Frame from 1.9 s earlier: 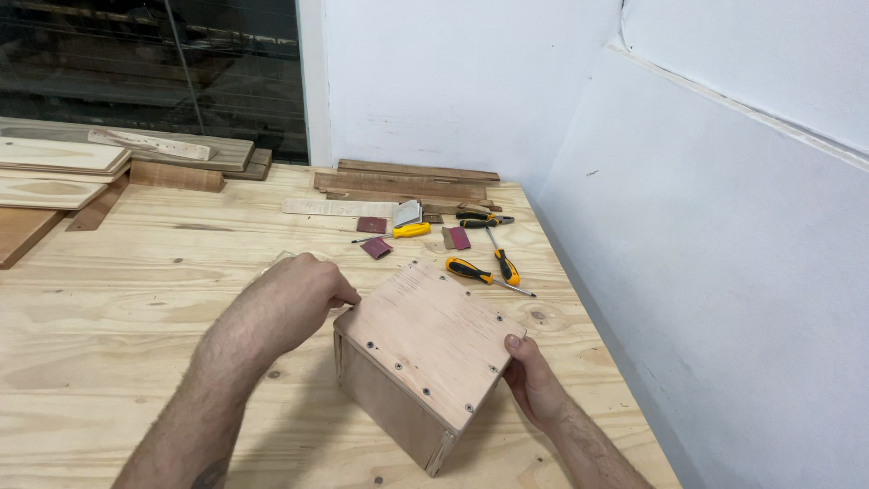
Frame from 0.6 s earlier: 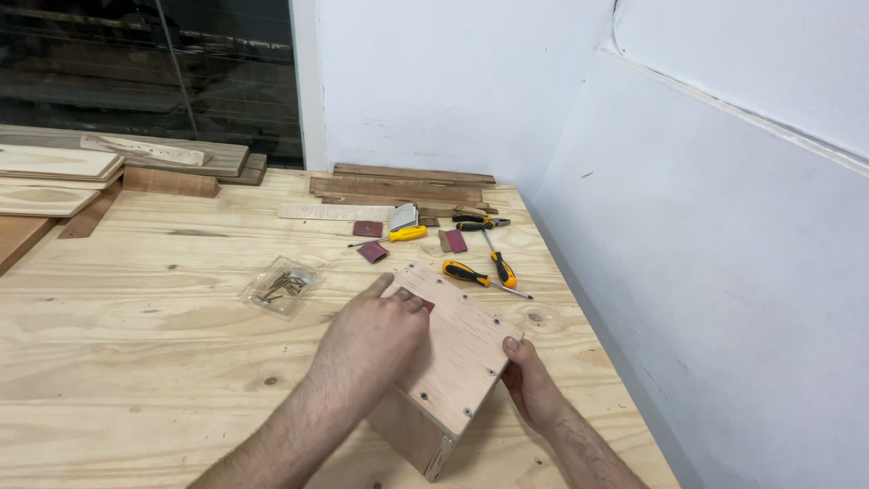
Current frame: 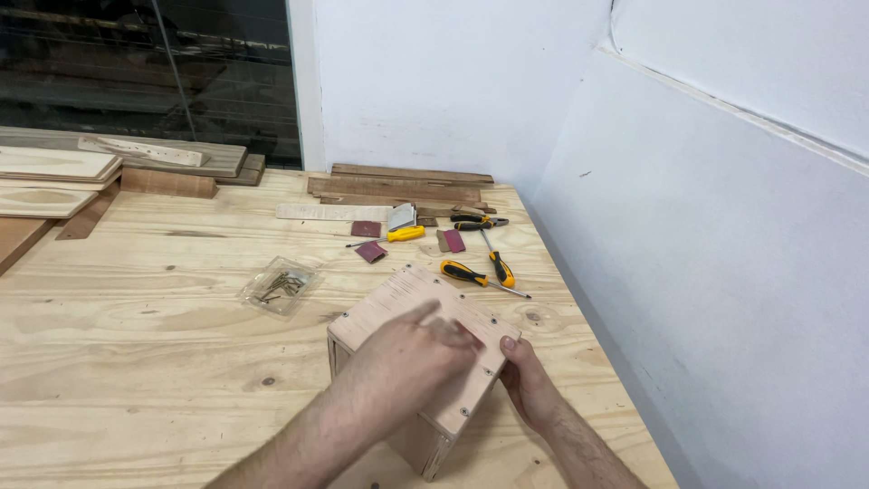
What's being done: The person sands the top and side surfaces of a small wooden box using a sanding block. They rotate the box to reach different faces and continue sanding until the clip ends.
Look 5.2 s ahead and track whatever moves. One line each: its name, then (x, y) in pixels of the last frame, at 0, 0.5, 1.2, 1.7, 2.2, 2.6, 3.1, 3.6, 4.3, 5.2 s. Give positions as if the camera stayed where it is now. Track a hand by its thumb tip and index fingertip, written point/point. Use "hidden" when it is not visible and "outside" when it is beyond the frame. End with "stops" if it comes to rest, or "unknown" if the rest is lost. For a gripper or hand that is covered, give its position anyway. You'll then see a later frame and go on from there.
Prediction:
red sandpaper piece: (467, 336) (498, 375) (416, 331) (395, 320) (408, 331) (444, 351) (406, 297) (447, 338) (453, 370) (359, 316)
left hand: (448, 372)/(475, 357) (458, 391)/(490, 384) (386, 362)/(407, 366) (370, 347)/(389, 352) (361, 347)/(405, 351) (419, 346)/(453, 350) (396, 330)/(412, 327) (431, 369)/(456, 366) (425, 389)/(442, 399) (311, 330)/(364, 332)

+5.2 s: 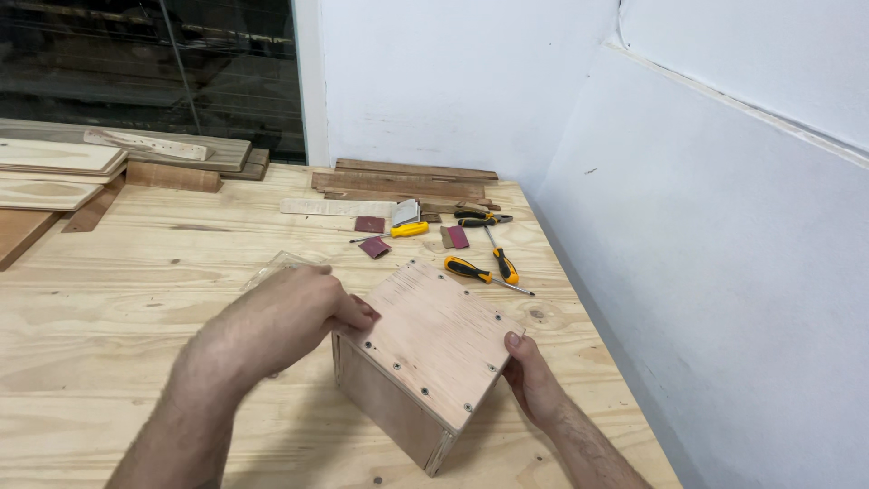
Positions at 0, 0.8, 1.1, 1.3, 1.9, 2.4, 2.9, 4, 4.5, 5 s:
small plywood box: (424, 360) (424, 360) (425, 360) (424, 362) (423, 361) (423, 361) (423, 363) (458, 322) stops
red sandpaper piece: (365, 310) (402, 329) (414, 294) (418, 293) (482, 360) (383, 283) (404, 313) (442, 310) (415, 293) (443, 323)
left hand: (318, 323)/(371, 325) (350, 345)/(385, 362) (383, 331)/(412, 321) (420, 340)/(439, 333) (440, 379)/(481, 373) (361, 314)/(379, 320) (369, 333)/(405, 342) (412, 328)/(446, 322) (391, 321)/(408, 325) (422, 333)/(449, 336)
right hand: (510, 336)/(478, 328) (510, 335)/(479, 330) (510, 335)/(478, 328) (509, 336)/(475, 328) (508, 337)/(472, 325) (511, 336)/(477, 327) (506, 355)/(510, 297) (516, 336)/(508, 295) stops

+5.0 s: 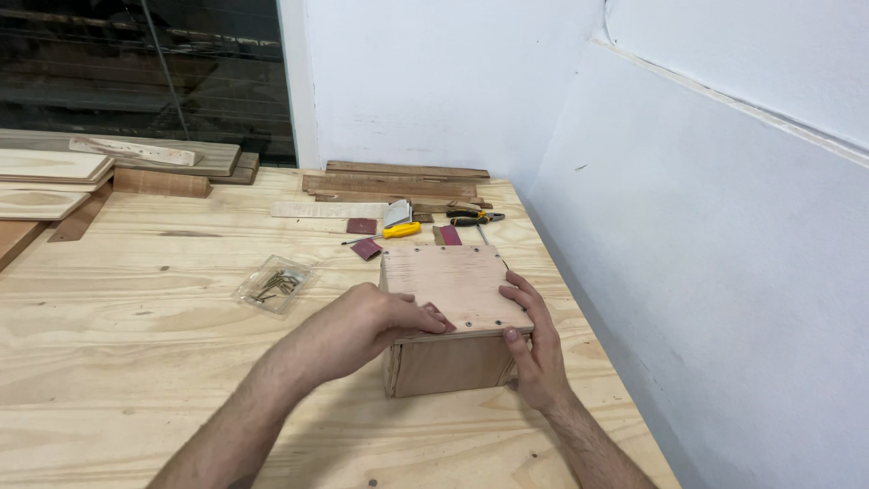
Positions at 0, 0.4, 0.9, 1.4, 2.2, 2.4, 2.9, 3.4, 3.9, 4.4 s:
small plywood box: (455, 318) (456, 318) (454, 319) (453, 318) (407, 323) (404, 324) (406, 324) (406, 349) (406, 349) (399, 310)
red sandpaper piece: (439, 319) (445, 324) (405, 302) (398, 301) (422, 293) (460, 341) (423, 294) (470, 342) (398, 289) (403, 285)
left hand: (418, 330)/(445, 332) (417, 335)/(450, 340) (367, 327)/(399, 341) (372, 318)/(409, 320) (411, 334)/(439, 321) (438, 346)/(464, 346) (413, 330)/(426, 321) (456, 365)/(473, 364) (368, 325)/(390, 312) (381, 321)/(403, 309)
right hand: (510, 328)/(501, 288) (509, 327)/(501, 289) (509, 328)/(501, 289) (508, 327)/(500, 289) (497, 356)/(496, 289) (497, 347)/(489, 292) (502, 324)/(476, 286) (514, 324)/(473, 332) (455, 399)/(464, 317) (454, 375)/(466, 319)

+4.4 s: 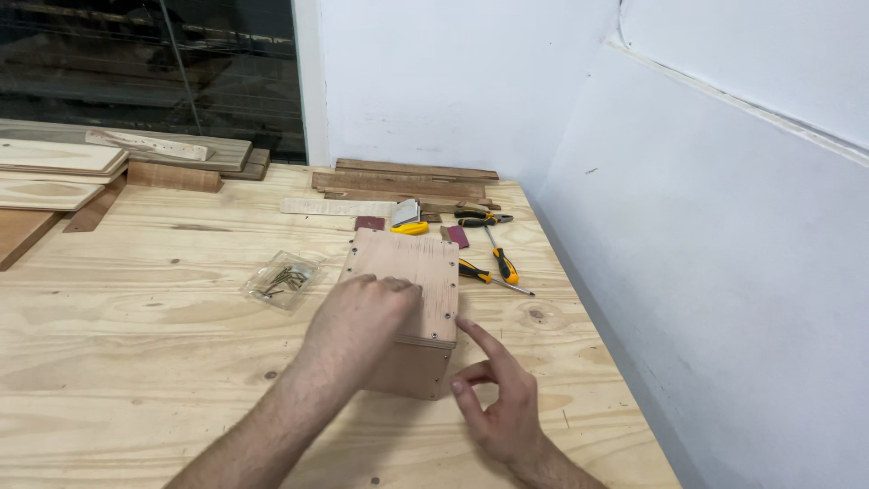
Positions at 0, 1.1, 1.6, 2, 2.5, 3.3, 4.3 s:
small plywood box: (403, 310) (407, 324) stops
red sandpaper piece: (407, 285) (375, 302) (356, 293) (358, 287) (408, 345) (422, 365) (400, 332)
left hand: (385, 320)/(407, 309) (362, 344)/(391, 321) (321, 331)/(369, 311) (321, 323)/(367, 305) (372, 345)/(411, 346) (383, 359)/(415, 369) (375, 368)/(407, 354)
right hand: (457, 376)/(470, 321) (456, 331)/(449, 281) (459, 346)/(460, 294) stops

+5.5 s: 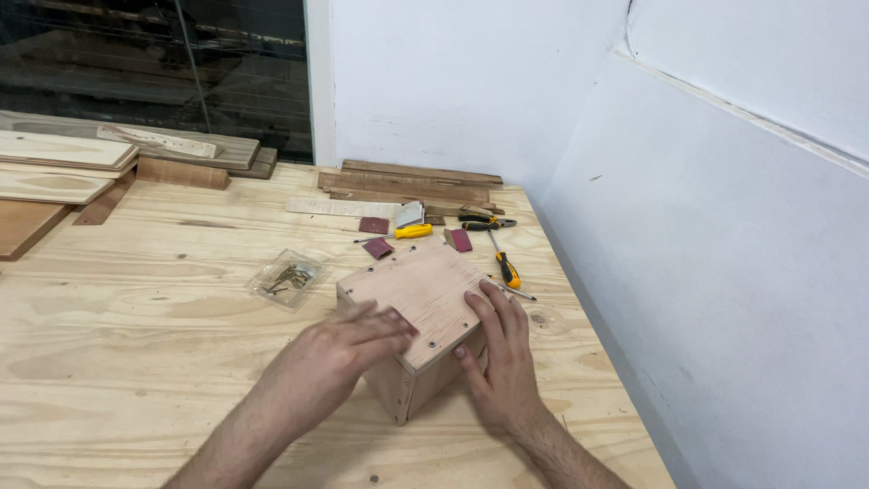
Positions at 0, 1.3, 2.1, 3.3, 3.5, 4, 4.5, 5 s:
small plywood box: (420, 329) (417, 330) (421, 329) (436, 341) stops
red sandpaper piece: (401, 323) (402, 319) (364, 354) (450, 310) (465, 355) (429, 318) (412, 312) (395, 270)
left hand: (376, 352)/(404, 341) (367, 334)/(408, 327) (350, 336)/(368, 354) (424, 355)/(459, 328) (421, 370)/(459, 372) (412, 355)/(430, 341) (379, 338)/(414, 335) (371, 303)/(403, 289)
right hand: (460, 344)/(465, 297) (458, 346)/(464, 297) (511, 320)/(486, 302) (512, 332)/(502, 287) (512, 337)/(500, 294) (511, 346)/(493, 303) stops

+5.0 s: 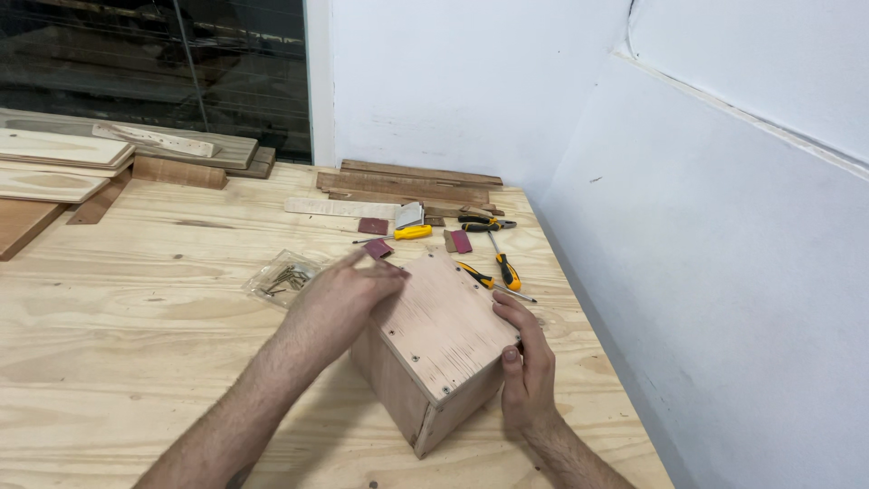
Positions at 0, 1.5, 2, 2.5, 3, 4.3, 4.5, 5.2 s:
small plywood box: (434, 350) (416, 354) stops
red sandpaper piece: (395, 272) (433, 312) (427, 308) (439, 322) hidden (450, 392) (433, 369) (379, 339)
left hand: (371, 305)/(403, 291) (400, 341)/(435, 330) (407, 333)/(433, 333) (415, 318)/(444, 321) (410, 274)/(441, 281) (410, 390)/(445, 403) (395, 377)/(415, 389) (351, 362)/(368, 379)
right hand: (512, 346)/(493, 307) (482, 389)/(477, 304) (475, 391)/(472, 304) (474, 388)/(471, 303) (474, 387)/(472, 302) (511, 354)/(474, 302) (508, 356)/(467, 303) (479, 394)/(462, 326)

